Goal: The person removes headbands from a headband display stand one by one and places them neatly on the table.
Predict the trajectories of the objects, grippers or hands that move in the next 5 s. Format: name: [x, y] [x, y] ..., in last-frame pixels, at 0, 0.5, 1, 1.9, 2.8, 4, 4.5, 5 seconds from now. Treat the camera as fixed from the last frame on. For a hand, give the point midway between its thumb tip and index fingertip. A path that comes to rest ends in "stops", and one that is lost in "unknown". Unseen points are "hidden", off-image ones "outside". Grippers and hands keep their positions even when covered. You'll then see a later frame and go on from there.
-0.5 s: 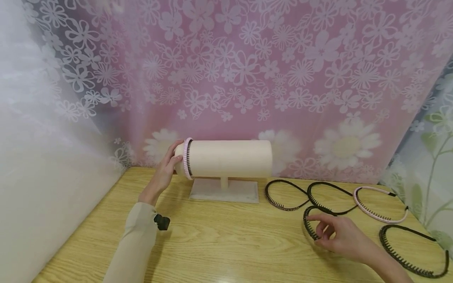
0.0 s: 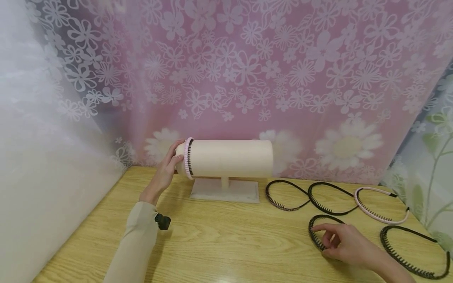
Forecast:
black toothed headband: [328, 234] [336, 237] [344, 238] [352, 239] stops
right hand: [320, 241] [325, 242] [332, 243] [335, 231] [319, 195] [286, 162] [272, 156] [258, 152]

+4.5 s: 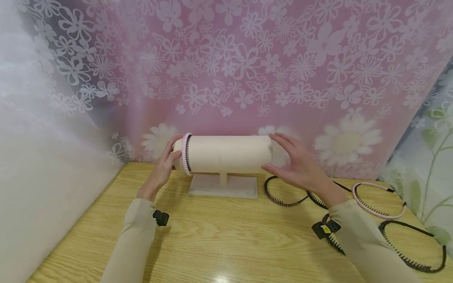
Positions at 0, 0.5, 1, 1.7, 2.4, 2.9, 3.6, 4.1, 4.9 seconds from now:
right hand: [271, 153] [258, 148] [242, 144] [220, 145] [204, 147] [196, 150] [191, 152] [194, 148] [197, 149]

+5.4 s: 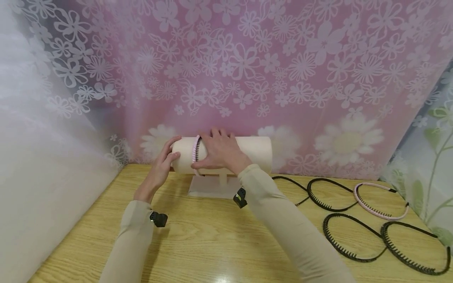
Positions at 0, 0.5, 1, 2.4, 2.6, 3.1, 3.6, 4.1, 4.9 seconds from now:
pink toothed headband: [196, 155] [201, 155] [207, 155] [218, 155] [219, 155] [223, 155] [227, 155] [228, 156] [235, 156]
right hand: [201, 150] [204, 150] [211, 150] [221, 149] [223, 149] [226, 149] [229, 150] [231, 150] [238, 149]

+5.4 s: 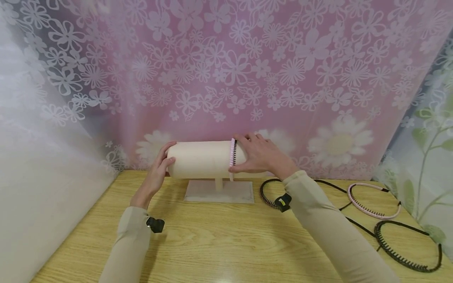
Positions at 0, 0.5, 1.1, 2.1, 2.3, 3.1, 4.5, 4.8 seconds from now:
pink toothed headband: [233, 159] [236, 159] [241, 158] [251, 158] [253, 158] [258, 158] [261, 156] [263, 155]
right hand: [236, 152] [240, 152] [244, 153] [253, 153] [255, 153] [260, 153] [268, 160] [269, 159]

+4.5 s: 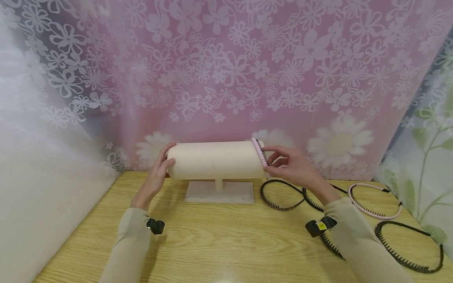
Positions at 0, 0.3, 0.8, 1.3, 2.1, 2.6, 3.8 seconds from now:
pink toothed headband: [260, 156] [263, 156] [267, 156] [271, 157] [279, 170] [282, 182] [280, 208]
right hand: [267, 161] [268, 159] [274, 160] [278, 163] [286, 179] [288, 193] [283, 223]

